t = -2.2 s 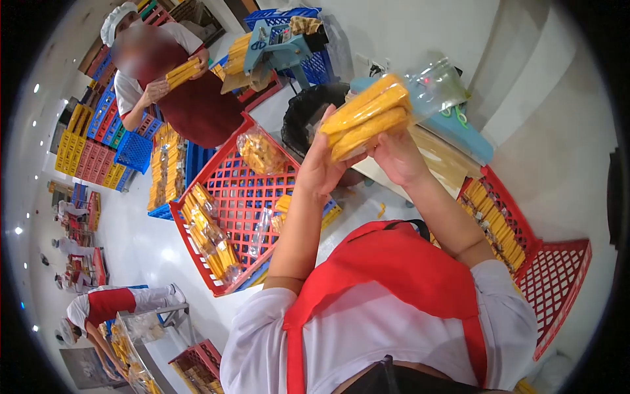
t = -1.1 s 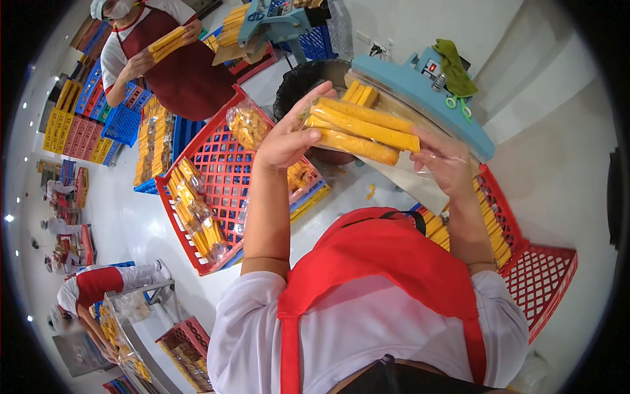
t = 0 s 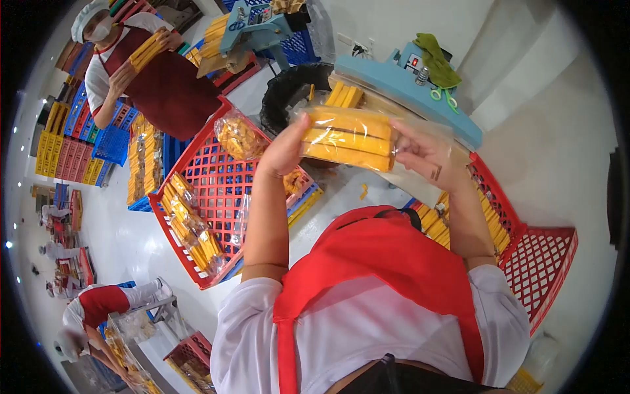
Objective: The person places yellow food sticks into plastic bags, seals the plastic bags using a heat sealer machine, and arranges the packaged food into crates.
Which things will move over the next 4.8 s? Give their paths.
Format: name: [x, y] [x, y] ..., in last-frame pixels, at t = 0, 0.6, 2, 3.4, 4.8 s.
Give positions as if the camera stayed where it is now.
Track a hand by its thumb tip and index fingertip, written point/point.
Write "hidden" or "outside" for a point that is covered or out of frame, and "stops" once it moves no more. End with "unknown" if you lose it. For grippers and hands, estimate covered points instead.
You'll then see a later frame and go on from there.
clear bag of yellow food sticks: [349, 138] [340, 149] [318, 137] [412, 140] [399, 137]
left hand: [306, 115]/[325, 113] [316, 165]/[311, 103] [271, 162]/[255, 105] [412, 147]/[401, 87] [398, 138]/[391, 112]
right hand: [403, 159]/[393, 124] [390, 158]/[374, 135] [424, 175]/[418, 152] [424, 104]/[419, 100] [395, 154]/[413, 129]

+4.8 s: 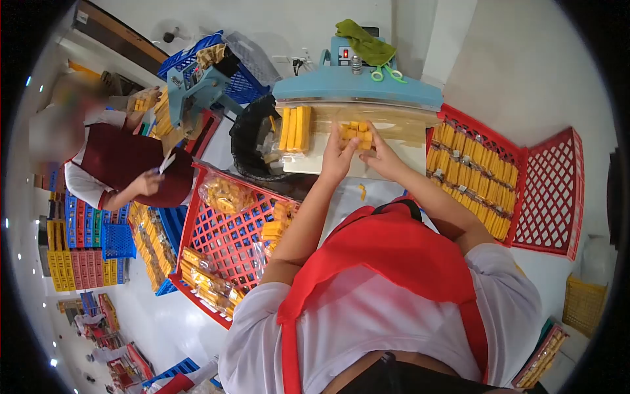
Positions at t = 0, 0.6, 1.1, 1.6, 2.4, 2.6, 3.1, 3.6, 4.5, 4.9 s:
clear bag of yellow food sticks: [356, 136] [363, 145] [352, 115] [358, 126] [368, 157] [371, 157] [369, 158] [374, 157] [381, 150] [377, 152]
left hand: [355, 138]/[338, 116] [329, 102]/[329, 96] [344, 121]/[332, 105] [344, 116]/[344, 113] [350, 118]/[352, 120] [355, 129]/[361, 124] [358, 132]/[363, 126] [359, 136]/[365, 128] [368, 126]/[370, 124] [369, 129]/[361, 117]
right hand: [360, 154]/[367, 122] [378, 125]/[352, 123] [362, 119]/[364, 108] [367, 117]/[367, 119] [373, 118]/[378, 110] [371, 118]/[375, 109] [372, 120]/[371, 109] [375, 129]/[376, 132] [386, 122]/[384, 122] [383, 114]/[381, 118]

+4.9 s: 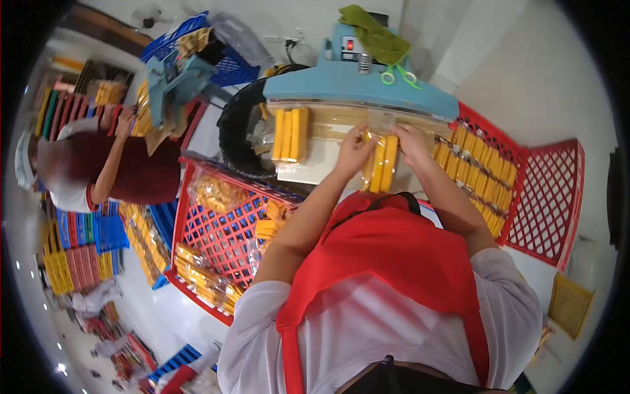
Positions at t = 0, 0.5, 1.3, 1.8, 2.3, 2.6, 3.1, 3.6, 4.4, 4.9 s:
clear bag of yellow food sticks: [381, 162] [369, 163] [334, 138] [324, 135] [321, 136] [312, 145] [317, 139] stops
clear bag of yellow food sticks: [278, 210] [278, 210] [278, 210] [278, 210] [278, 210] [278, 210] [275, 211] [253, 226] [218, 208] [250, 191]
left hand: [374, 139]/[366, 124] [365, 136]/[359, 127] [331, 166]/[330, 143] [317, 168]/[317, 148] [317, 172]/[310, 150] [313, 180]/[300, 162] [290, 224]/[274, 216] [214, 226]/[225, 223] [211, 257]/[180, 232] [243, 248]/[203, 243]
right hand: [392, 124]/[389, 127] [381, 125]/[380, 130] [346, 118]/[357, 111] [332, 128]/[334, 119] [325, 134]/[327, 123] [346, 145]/[347, 140] [338, 204]/[333, 194] [283, 221]/[277, 205] [248, 244]/[217, 211] [275, 227]/[253, 203]

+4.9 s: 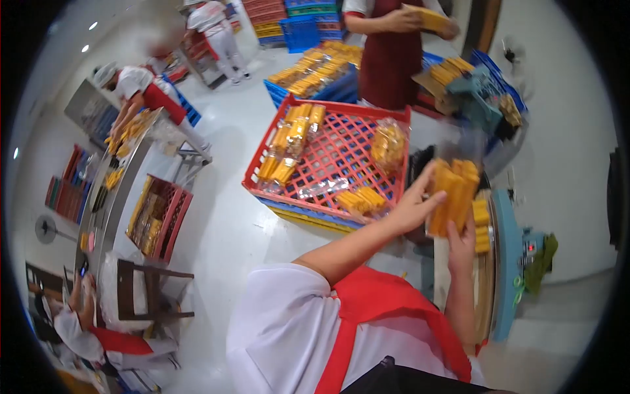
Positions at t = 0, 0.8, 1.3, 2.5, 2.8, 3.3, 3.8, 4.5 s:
clear bag of yellow food sticks: [453, 194] [470, 172] [483, 159] [511, 262] [496, 285] [479, 292] [472, 298] [459, 292]
left hand: [444, 198]/[430, 160] [471, 138]/[488, 149] [483, 130]/[491, 127] [507, 256]/[520, 238] [498, 281]/[508, 271] [492, 278]/[494, 278] [491, 283]/[491, 284] [482, 282]/[486, 284]
right hand: [449, 222]/[461, 201] [485, 129]/[472, 136] [507, 157]/[493, 142] [518, 270]/[531, 267] [501, 294]/[509, 293] [495, 299]/[494, 296] [491, 301]/[493, 298] [488, 293]/[498, 288]

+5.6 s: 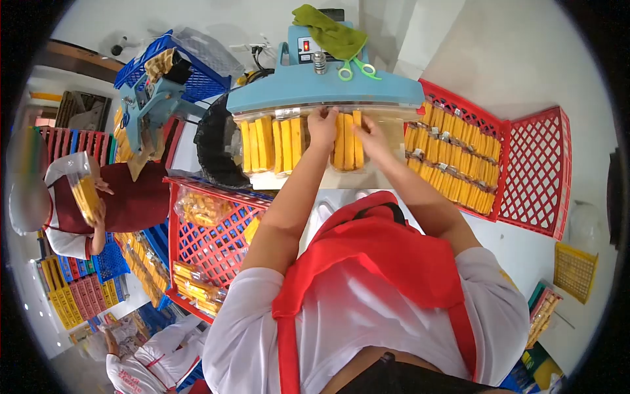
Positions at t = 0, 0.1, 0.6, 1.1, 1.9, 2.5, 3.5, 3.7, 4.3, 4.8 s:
clear bag of yellow food sticks: [348, 141] [347, 141] [319, 142] stops
clear bag of yellow food sticks: [255, 230] [255, 230] [255, 230] [255, 230] [255, 230] [255, 230] [201, 259] [198, 236] [184, 202] [195, 216]
left hand: [336, 108]/[329, 108] [333, 108]/[325, 109] [313, 179]/[306, 152] [292, 175]/[296, 154] [296, 176]/[294, 155] [273, 231]/[265, 226] [166, 289]/[166, 287] [135, 270]/[125, 258] [165, 264]/[138, 228] [178, 281]/[144, 235]
right hand: [355, 122]/[356, 116] [350, 129]/[353, 118] [327, 126]/[332, 117] [329, 128]/[333, 118] [335, 135]/[336, 126] [356, 134]/[359, 129] [225, 215]/[222, 220] [202, 233]/[197, 242] [197, 218]/[188, 211] [206, 209]/[195, 226]

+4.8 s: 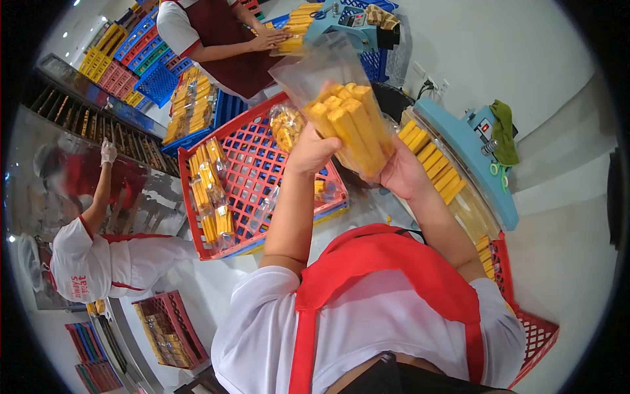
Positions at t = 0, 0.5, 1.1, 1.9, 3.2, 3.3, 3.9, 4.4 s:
clear bag of yellow food sticks: [349, 126] [342, 125] [353, 134] [399, 120] [479, 225] [468, 233] [467, 239] [466, 240]
left hand: [340, 140]/[330, 84] [350, 134]/[306, 82] [368, 152]/[308, 87] [389, 95]/[402, 89] [490, 216]/[494, 210] [485, 216]/[488, 216] stops
right hand: [398, 134]/[368, 131] [392, 127]/[363, 124] [393, 127]/[361, 128] [407, 90]/[414, 67] [501, 238]/[500, 235] [496, 238]/[494, 236] [495, 236]/[495, 235] [497, 234]/[500, 234]

